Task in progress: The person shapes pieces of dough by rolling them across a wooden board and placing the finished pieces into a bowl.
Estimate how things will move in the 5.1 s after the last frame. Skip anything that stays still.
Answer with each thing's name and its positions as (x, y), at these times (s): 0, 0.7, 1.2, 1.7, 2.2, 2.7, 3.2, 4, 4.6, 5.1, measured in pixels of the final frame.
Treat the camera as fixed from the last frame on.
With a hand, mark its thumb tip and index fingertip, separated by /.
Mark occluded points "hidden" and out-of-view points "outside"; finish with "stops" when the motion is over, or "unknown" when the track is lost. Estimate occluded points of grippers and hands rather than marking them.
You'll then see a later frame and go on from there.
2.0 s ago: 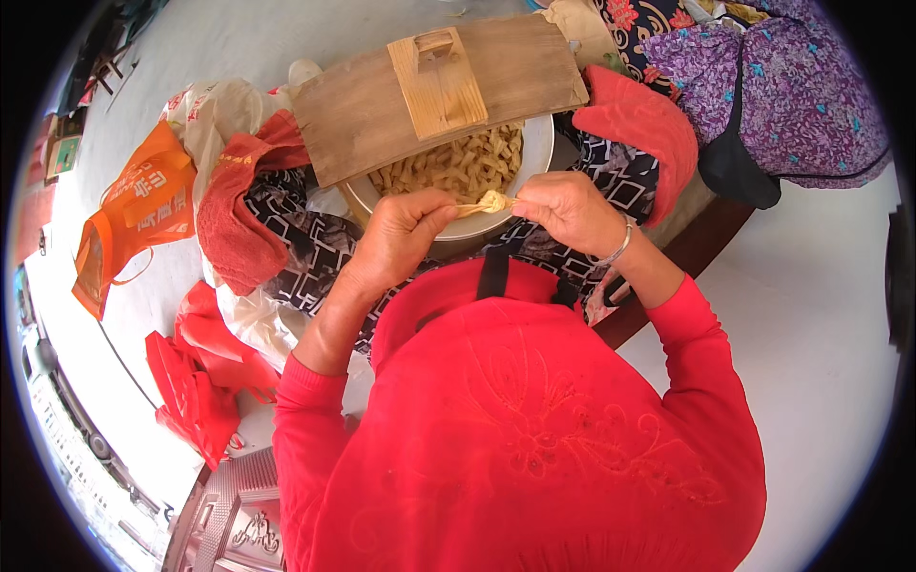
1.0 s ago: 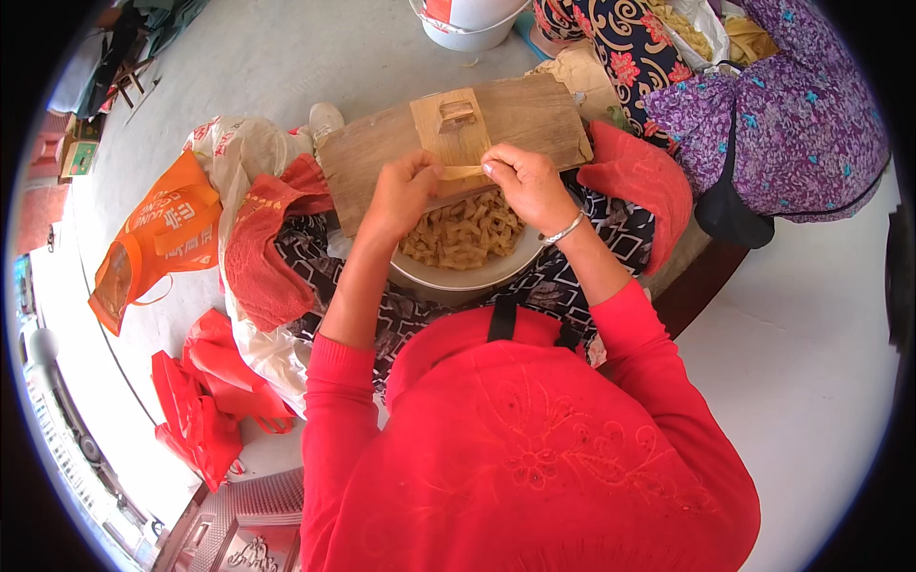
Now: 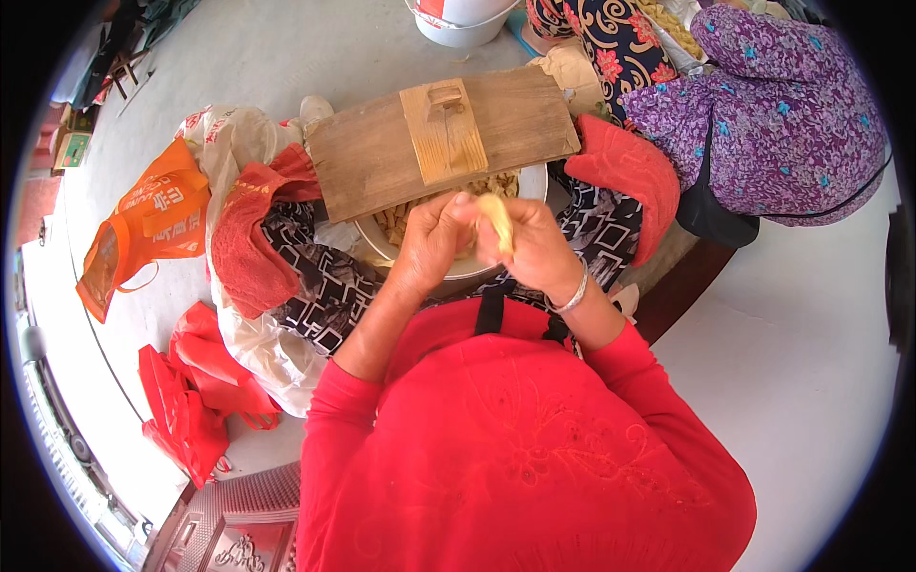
yellow dough strip: (495, 217) (486, 228) (484, 208) (467, 228) (457, 177) (420, 144) (452, 170) (529, 239) (488, 241) (489, 227)
left hand: (462, 195)/(479, 216) (462, 234)/(474, 217) (479, 210)/(470, 209) (444, 236)/(441, 232) (433, 181)/(440, 187) (407, 138)/(402, 145) (466, 225)/(472, 238) (529, 271)/(533, 250) (483, 254)/(489, 222) (464, 240)/(474, 262)
right hand: (479, 220)/(461, 216) (478, 233)/(476, 239) (481, 225)/(476, 218) (498, 205)/(499, 171) (487, 164)/(479, 166) (483, 137)/(483, 135) (458, 221)/(475, 216) (517, 242)/(506, 213) (484, 239)/(473, 250) (505, 199)/(504, 197)

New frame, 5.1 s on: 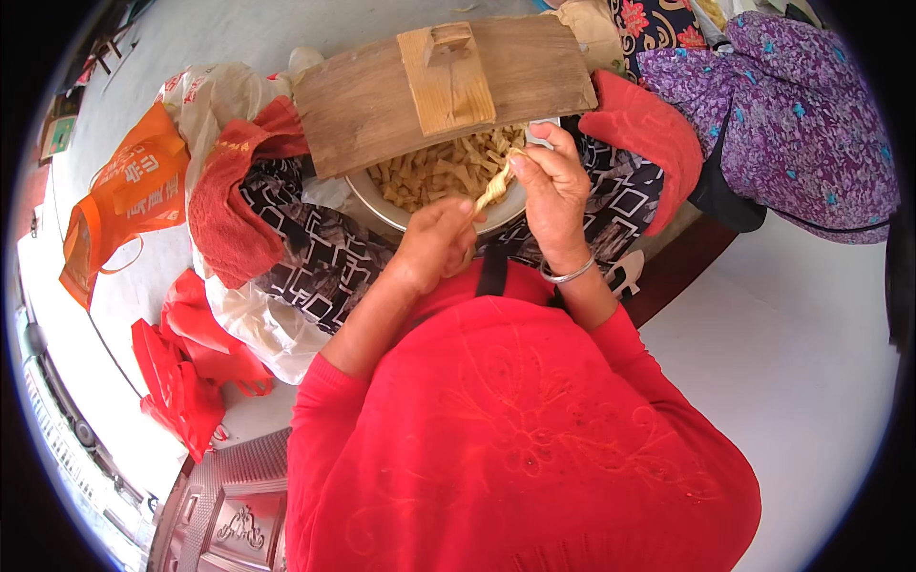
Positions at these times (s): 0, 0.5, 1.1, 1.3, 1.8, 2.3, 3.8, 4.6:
yellow dough strip: (494, 189) (479, 184) (446, 102) (419, 101) (465, 222) (490, 151) (482, 183) (452, 100)
left hand: (466, 201)/(476, 224) (467, 186)/(461, 183) (423, 99)/(425, 100) (405, 98)/(401, 101) (453, 170)/(450, 186) (496, 183)/(505, 177) (460, 188)/(464, 179) (425, 97)/(428, 100)
right hand: (514, 160)/(513, 158) (493, 169)/(484, 162) (477, 97)/(476, 95) (484, 106)/(483, 103) (470, 226)/(481, 237) (487, 151)/(484, 134) (498, 166)/(494, 144) (480, 95)/(479, 96)

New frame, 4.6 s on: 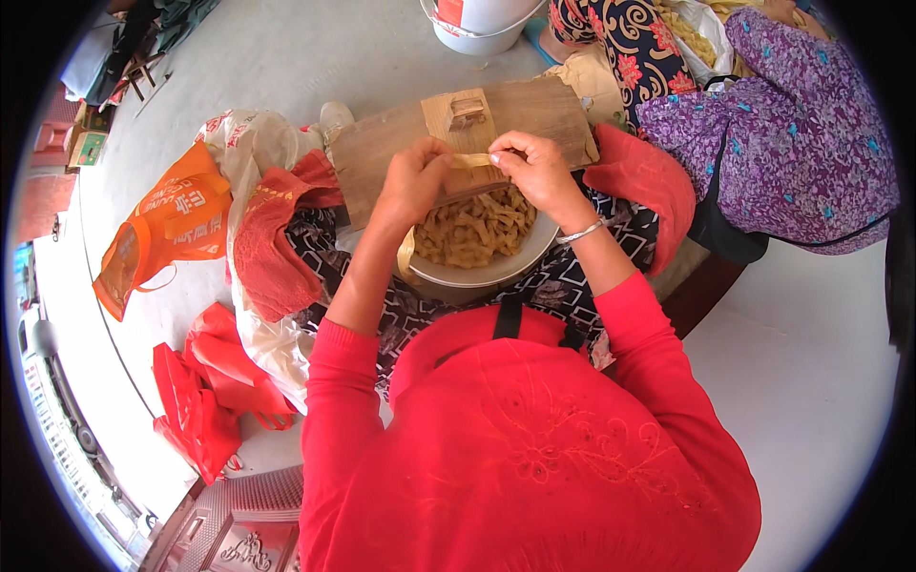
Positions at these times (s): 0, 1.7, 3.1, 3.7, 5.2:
yellow dough strip: (469, 160) (504, 236) (502, 231) (475, 175) (490, 236)
left hand: (446, 158)/(449, 160) (488, 244)/(497, 231) (488, 247)/(488, 237) (455, 184)/(460, 182) (469, 253)/(468, 250)
right hand: (494, 156)/(493, 157) (503, 238)/(487, 251) (505, 238)/(500, 207) (502, 161)/(498, 160) (518, 225)/(520, 229)

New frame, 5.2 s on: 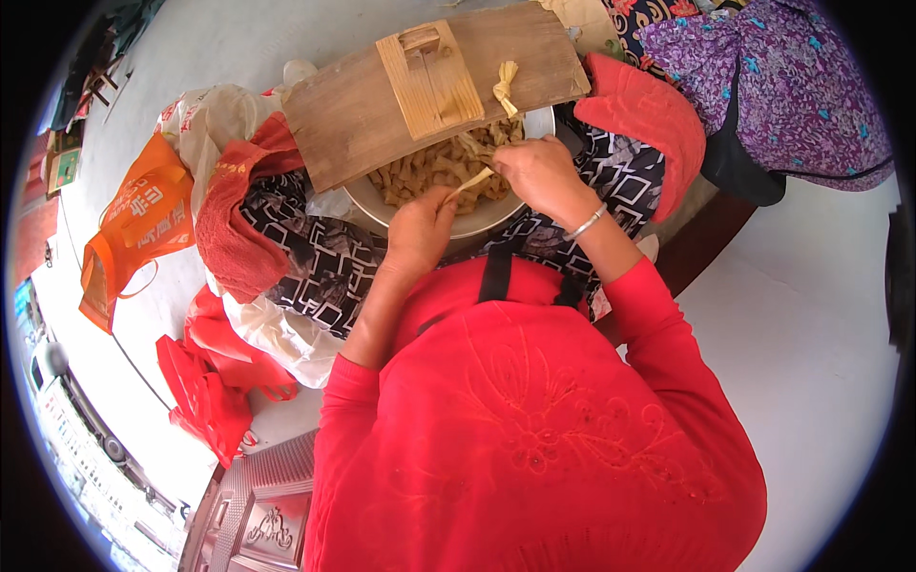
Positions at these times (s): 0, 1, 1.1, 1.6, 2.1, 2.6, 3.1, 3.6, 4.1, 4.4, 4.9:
yellow dough strip: (472, 182) (438, 191) (473, 219) (482, 235) (480, 214) (473, 191) (470, 205) (478, 172) (487, 137) (488, 154) (475, 180)
left hand: (450, 202)/(450, 198) (457, 222)/(469, 201) (470, 244)/(491, 230) (483, 248)/(488, 249) (481, 232)/(473, 236) (481, 201)/(491, 184) (453, 218)/(463, 226) (437, 189)/(436, 196) (491, 160)/(498, 153) (469, 173)/(467, 167) (476, 183)/(475, 158)
right hand: (504, 167)/(506, 171) (519, 513)/(483, 504) outside (547, 510)/(504, 491) (487, 202)/(503, 205) (463, 171)/(464, 137) (486, 234)/(484, 192) (486, 214)/(496, 218) (483, 136)/(472, 114) (485, 157)/(487, 158) (478, 185)/(470, 186)

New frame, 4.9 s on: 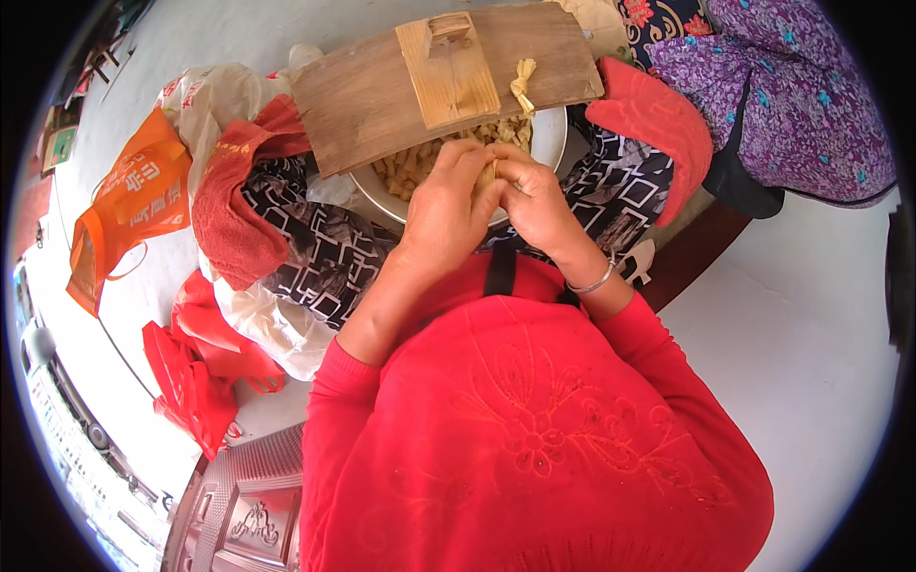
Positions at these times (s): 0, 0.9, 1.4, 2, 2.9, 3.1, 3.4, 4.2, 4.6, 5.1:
yellow dough strip: (487, 176) (490, 176) (458, 101) (425, 96) hidden hidden hidden hidden hidden hidden
knotted yellow dough piece: hidden hidden (498, 94) (474, 145) hidden hidden hidden hidden hidden hidden
left hand: (489, 179)/(489, 154) (479, 188)/(468, 184) (423, 112)/(433, 113) (423, 113)/(433, 103) (74, 262)/(65, 251) (75, 246)/(72, 242) (94, 238)/(95, 230) (359, 252)/(362, 248) (408, 232)/(409, 223) (378, 191)/(366, 188)
right hand: (489, 181)/(480, 181) (497, 184)/(529, 187) (508, 101)/(525, 122) (494, 147)/(514, 162) (544, 150)/(541, 131) (555, 112)/(555, 97) (525, 105)/(536, 96) (465, 254)/(475, 249) (472, 266)/(470, 259) (482, 256)/(479, 250)

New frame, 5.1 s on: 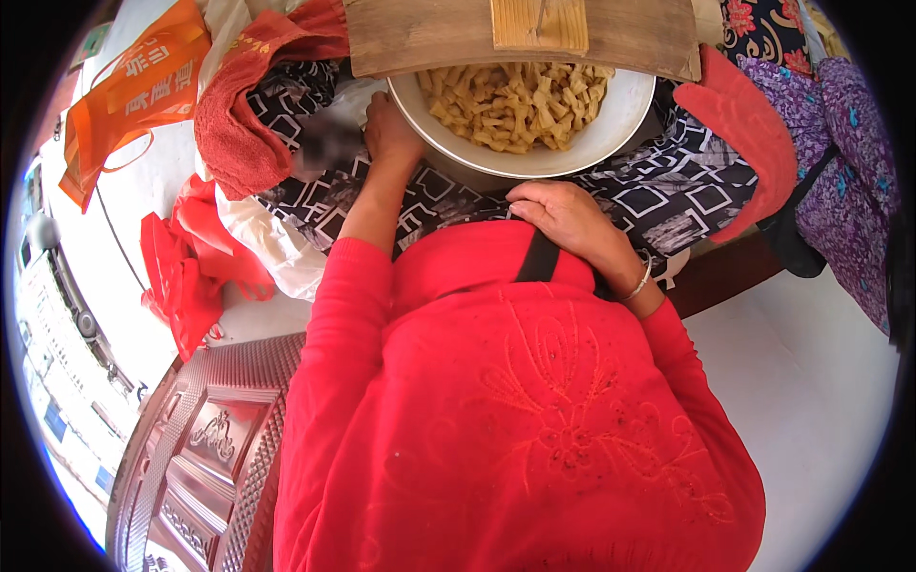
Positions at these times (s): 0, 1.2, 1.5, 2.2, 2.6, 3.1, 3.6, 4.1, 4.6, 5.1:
long yellow dough strip: hidden hidden hidden hidden hidden (478, 225) (469, 430) (530, 215) (519, 160) (503, 137)
left hand: (419, 110)/(406, 105) (430, 166)/(432, 152) (431, 174)/(428, 171) (433, 150)/(428, 145) (416, 108)/(409, 109) (455, 193)/(479, 177) unknown
right hand: (518, 209)/(516, 201) (474, 212)/(475, 207) (454, 168)/(447, 162) (437, 160)/(430, 156) (435, 166)/(432, 161) (482, 255)/(497, 248) (695, 372)/(726, 355) (713, 300)/(722, 280) (638, 223)/(648, 223) (626, 200)/(640, 192)

